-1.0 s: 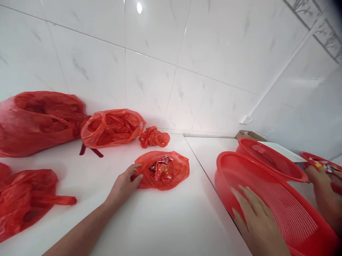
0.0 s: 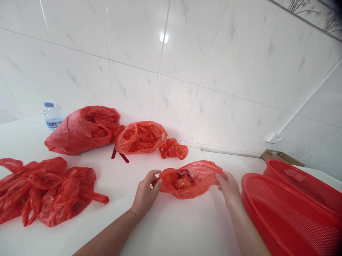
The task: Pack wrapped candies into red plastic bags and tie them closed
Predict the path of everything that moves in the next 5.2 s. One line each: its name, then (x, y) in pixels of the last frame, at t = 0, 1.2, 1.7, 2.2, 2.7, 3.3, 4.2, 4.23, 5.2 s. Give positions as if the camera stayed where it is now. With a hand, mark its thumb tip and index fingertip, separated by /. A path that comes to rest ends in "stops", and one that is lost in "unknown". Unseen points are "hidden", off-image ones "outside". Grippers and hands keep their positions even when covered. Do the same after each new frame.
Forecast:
filled red plastic bag: (188, 179) (192, 184) (189, 184) (186, 186) (186, 189) (199, 179) (208, 193) (209, 195) (193, 196)
left hand: (160, 179)/(160, 173) (175, 199)/(180, 179) (169, 192)/(175, 178) (165, 183)/(166, 171) (163, 176)/(153, 164) (182, 137)/(176, 126) (206, 151)/(205, 148) (208, 153)/(208, 149) (186, 165)/(188, 169)
right hand: (217, 171)/(219, 172) (186, 192)/(181, 190) (186, 187)/(181, 186) (205, 184)/(202, 178) (208, 185)/(211, 195) (228, 168)/(226, 170) (210, 159)/(199, 154) (209, 161)/(198, 158) (193, 170)/(189, 157)

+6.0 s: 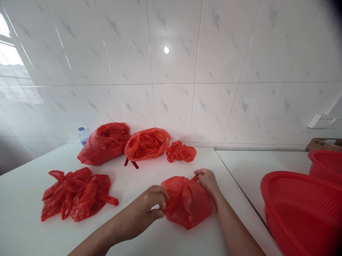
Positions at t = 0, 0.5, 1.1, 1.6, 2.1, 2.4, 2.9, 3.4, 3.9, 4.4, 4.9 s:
filled red plastic bag: (186, 201) (193, 205) (142, 200) (78, 187) (76, 180) stops
empty red plastic bag: (188, 154) (188, 154) (188, 154) (188, 154) (185, 166) (194, 174) (196, 171) (199, 172) (195, 177) (191, 174) (193, 174)
small bunch of crumpled red bags: (175, 151) (175, 151) (175, 151) (175, 151) (176, 151) (175, 160) (174, 157) (177, 151) (174, 152) (168, 150) (173, 153)
left hand: (160, 215)/(162, 217) (191, 224)/(195, 187) (128, 202)/(143, 196) (96, 182)/(94, 165) (171, 172)/(181, 158) (186, 173)/(188, 160) (185, 172)/(183, 157) (198, 178)/(196, 160) (196, 166)/(194, 166) (178, 163)/(179, 156) (179, 162)/(181, 159)
right hand: (198, 175)/(194, 173) (197, 173)/(196, 173) (195, 175)/(193, 175) (184, 174)/(182, 163) (184, 184)/(181, 183) (204, 194)/(198, 192) (220, 189)/(219, 192) (214, 187)/(210, 189) (214, 190)/(212, 193) (223, 188)/(221, 191) (225, 187)/(221, 188)

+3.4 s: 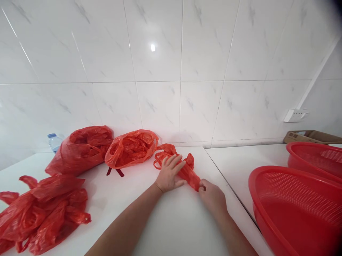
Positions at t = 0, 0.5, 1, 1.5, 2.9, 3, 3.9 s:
empty red plastic bag: (189, 174) (185, 180) (181, 177) (183, 177) (180, 195) (180, 196) (179, 199)
small bunch of crumpled red bags: (166, 154) (162, 155) (155, 153) (161, 157) stops
left hand: (188, 181)/(186, 162) (186, 168)/(184, 168) (168, 166)/(169, 159) (168, 165)/(170, 162) (156, 202)/(164, 194) (156, 203)/(164, 194) (148, 197)/(156, 189)
right hand: (205, 189)/(201, 192) (205, 192)/(203, 195) (214, 189)/(212, 192) (215, 187)/(212, 189) (216, 183)/(211, 184) (212, 183)/(208, 182) (199, 187)/(199, 190)

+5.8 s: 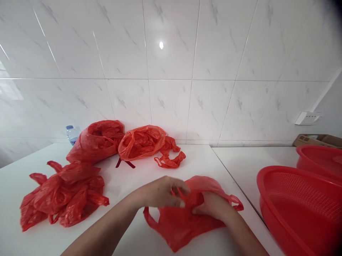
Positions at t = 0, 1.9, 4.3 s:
red plastic colander: (305, 209) (305, 209) (286, 180)
empty red plastic bag: (190, 212) (192, 198) (197, 195)
left hand: (182, 206)/(188, 196) (170, 191)/(180, 184) (185, 206)/(186, 204)
right hand: (196, 210)/(195, 198) (210, 177)/(206, 178) (298, 206)/(292, 209)

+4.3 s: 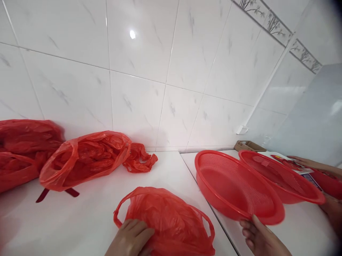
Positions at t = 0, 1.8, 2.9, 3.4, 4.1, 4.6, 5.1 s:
red plastic colander: (237, 186) (220, 163) (220, 163) (220, 163) (220, 163) (220, 163) (229, 163)
red plastic colander: (281, 178) hidden outside outside outside outside outside
empty red plastic bag: (166, 222) (159, 211) (152, 218) (151, 217) (148, 216) (151, 218) (150, 215)
left hand: (151, 243)/(153, 239) (150, 229)/(153, 226) (148, 242)/(151, 243) (145, 243)/(152, 240) (146, 243)/(152, 237) (147, 242)/(151, 244) (146, 239)/(152, 237)

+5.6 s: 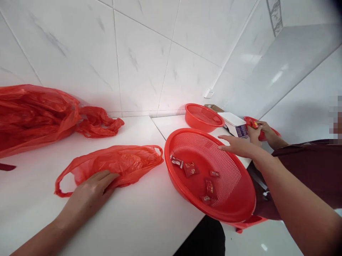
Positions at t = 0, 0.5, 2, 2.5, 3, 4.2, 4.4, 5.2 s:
red plastic colander: (209, 174) (209, 170) (219, 160) (222, 161) (218, 160) (218, 159) (218, 160) (223, 163)
bunch of red wrapped candies: (197, 176) (197, 176) (197, 176) (198, 173) hidden (192, 173) (193, 174) (203, 183)
left hand: (116, 183)/(119, 182) (116, 182)/(118, 179) (187, 180)/(183, 173) stops
right hand: (218, 146)/(218, 136) (231, 162)/(231, 159) (235, 190)/(243, 184) (208, 180)/(207, 179) unknown

